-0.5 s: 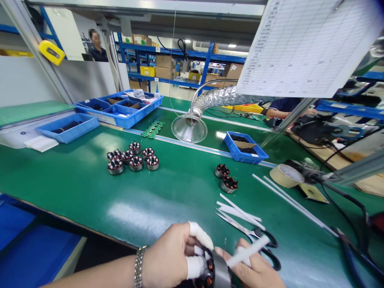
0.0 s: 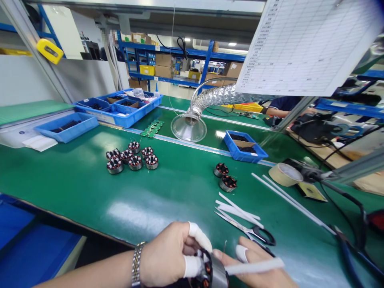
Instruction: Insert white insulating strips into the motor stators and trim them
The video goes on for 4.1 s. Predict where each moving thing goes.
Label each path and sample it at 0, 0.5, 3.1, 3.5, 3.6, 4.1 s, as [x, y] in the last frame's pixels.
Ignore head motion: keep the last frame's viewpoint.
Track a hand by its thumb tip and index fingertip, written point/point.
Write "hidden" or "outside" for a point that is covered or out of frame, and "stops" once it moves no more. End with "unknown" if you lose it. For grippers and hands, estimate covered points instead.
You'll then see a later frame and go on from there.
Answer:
motor stator with copper windings: [210, 271] [177, 203] [206, 266] [204, 265] [197, 248] [178, 205]
white insulating strip: [255, 266] [197, 180] hidden hidden hidden hidden
white insulating strip: [234, 206] [228, 201] hidden [232, 272] [227, 246] hidden
left hand: [205, 276]/[209, 254] [182, 203]/[179, 190] [203, 279]/[207, 254] [200, 264]/[204, 244] [196, 246]/[199, 228] [184, 205]/[182, 194]
right hand: [233, 267]/[210, 256] [239, 203]/[236, 207] unknown

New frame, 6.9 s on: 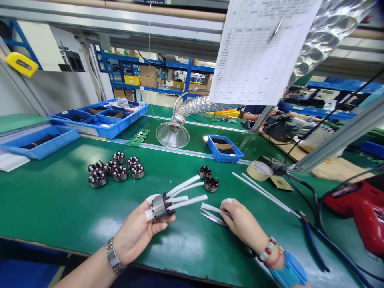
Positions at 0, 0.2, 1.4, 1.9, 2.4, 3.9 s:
motor stator with copper windings: [161, 206] [167, 215] [195, 260] [194, 266] [187, 262] [171, 224]
white insulating strip: [188, 202] [193, 220] hidden hidden hidden hidden
white insulating strip: hidden hidden [214, 213] [214, 213] [214, 213] [231, 215]
left hand: [167, 207]/[165, 196] [173, 215]/[172, 202] [187, 257]/[188, 239] [187, 268]/[189, 247] [185, 257]/[185, 239] [172, 223]/[175, 206]

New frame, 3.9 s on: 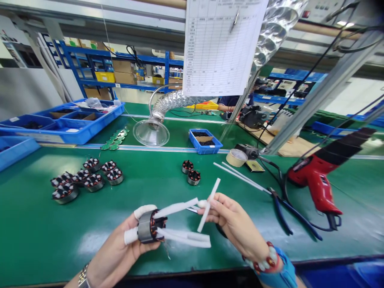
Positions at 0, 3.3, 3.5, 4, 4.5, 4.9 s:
motor stator with copper windings: [151, 226] [178, 262] [177, 262] [155, 223] [161, 205] [157, 220]
black-handled scissors: [217, 224] [217, 224] [217, 224] [211, 215] [210, 216] [197, 239]
white insulating strip: [208, 206] [201, 258] [199, 258] hidden hidden hidden
bunch of white insulating strips: hidden hidden hidden [175, 199] [176, 189] [160, 201]
left hand: [152, 225]/[155, 207] [171, 263]/[173, 244] [171, 264]/[173, 245] [149, 216]/[154, 208] [165, 218]/[161, 186] [157, 235]/[153, 206]
right hand: [210, 198]/[209, 204] [185, 234]/[198, 244] [182, 234]/[196, 244] [223, 222]/[217, 213] [228, 223]/[216, 216] [219, 254]/[205, 233]

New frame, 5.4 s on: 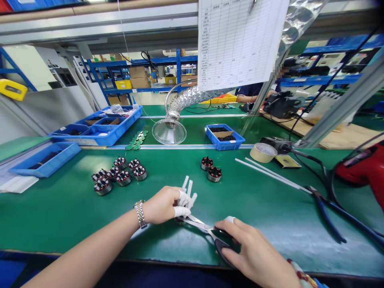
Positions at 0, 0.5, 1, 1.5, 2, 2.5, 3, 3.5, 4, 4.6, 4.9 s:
motor stator with copper windings: [182, 214] [182, 212] [182, 212] [182, 212] [189, 210] [189, 210] [190, 207] [190, 207] [182, 197] [149, 167] [149, 167]
black-handled scissors: [208, 230] [210, 225] [211, 238] [224, 230] [216, 223] [215, 220] [229, 229] [273, 226] [270, 202] stops
bunch of white insulating strips: [187, 194] [179, 195] [173, 190] [174, 195] [196, 197] [196, 197] [188, 177] [213, 194] stops
short white insulating strip: hidden hidden hidden hidden hidden hidden hidden [217, 206] [217, 206] [211, 212] [226, 206]
left hand: [190, 214]/[187, 215] [180, 197]/[179, 204] [182, 189]/[179, 191] [182, 218]/[184, 191] [201, 206]/[200, 205] [203, 207]/[199, 206] [199, 179]/[196, 185] [213, 188]/[215, 177] [181, 201]/[184, 198] [211, 178]/[208, 171] [215, 172]/[211, 167]
right hand: [227, 245]/[214, 229] [232, 239]/[219, 228] [231, 252]/[215, 234] [249, 246]/[233, 227] [234, 238]/[221, 223] [234, 230]/[220, 221] [255, 244]/[239, 227] [290, 239]/[278, 224] [271, 208]/[272, 211] [221, 208]/[219, 214] [237, 211]/[231, 211]

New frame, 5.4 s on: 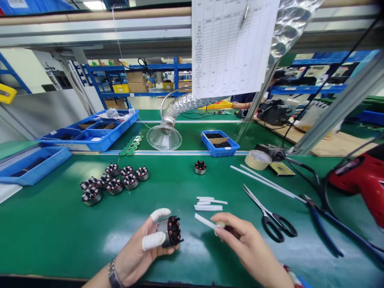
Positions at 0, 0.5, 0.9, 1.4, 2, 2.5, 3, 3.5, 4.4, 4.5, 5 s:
motor stator with copper windings: [170, 231] [168, 240] [190, 254] [196, 267] [187, 277] [186, 283] [170, 244] [156, 226] [188, 255] [188, 257] [192, 267]
short white insulating strip: [206, 222] [191, 239] [202, 242] [179, 255] [172, 259] [180, 239] [187, 221] [171, 206] hidden hidden hidden
short white insulating strip: hidden hidden hidden [202, 212] [202, 212] [202, 212] [203, 213] [207, 221] [201, 238] [201, 244] [172, 260]
left hand: [166, 231]/[169, 213] [164, 235]/[169, 221] [180, 244]/[186, 235] [194, 264]/[193, 246] [183, 275]/[183, 253] [182, 278]/[185, 258] [173, 245]/[173, 228] [162, 226]/[162, 214] [184, 258]/[187, 237] [186, 262]/[187, 238] [187, 268]/[188, 247]
right hand: [216, 226]/[213, 228] [207, 240]/[197, 237] [207, 250]/[195, 253] [212, 262]/[199, 267] [207, 262]/[198, 258] [208, 270]/[193, 261] [213, 222]/[202, 214] [217, 222]/[216, 226] [203, 249]/[198, 251] [205, 251]/[200, 251] [203, 259]/[197, 274]

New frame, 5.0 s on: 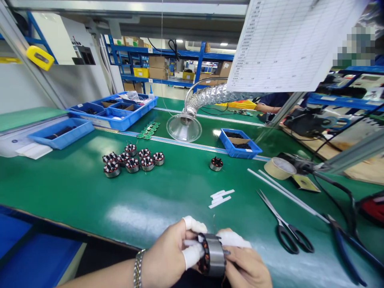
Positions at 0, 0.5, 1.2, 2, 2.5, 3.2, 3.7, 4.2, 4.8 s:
motor stator with copper windings: [211, 254] [205, 266] [203, 267] [180, 213] [188, 222] [210, 248] [208, 262] [203, 257] [172, 210]
bunch of white insulating strips: [220, 196] [220, 196] [220, 196] [220, 196] [220, 196] [220, 196] [220, 196] [220, 196] [224, 204]
short white insulating strip: [220, 202] [220, 202] [220, 202] [219, 214] [212, 229] [192, 237] [192, 240] hidden hidden
left hand: [203, 253]/[206, 235] [202, 263]/[204, 246] [198, 263]/[201, 246] [184, 212]/[184, 201] [190, 219]/[191, 207] [207, 247]/[205, 230] [201, 257]/[204, 240] [198, 255]/[201, 238] [177, 207]/[175, 196]
right hand: [220, 249]/[213, 261] [223, 256]/[214, 253] [221, 257]/[204, 247] [232, 216]/[229, 221] [230, 228]/[224, 231] [224, 246]/[217, 262] [223, 254]/[209, 245] [225, 249]/[208, 239] [231, 202]/[225, 202]

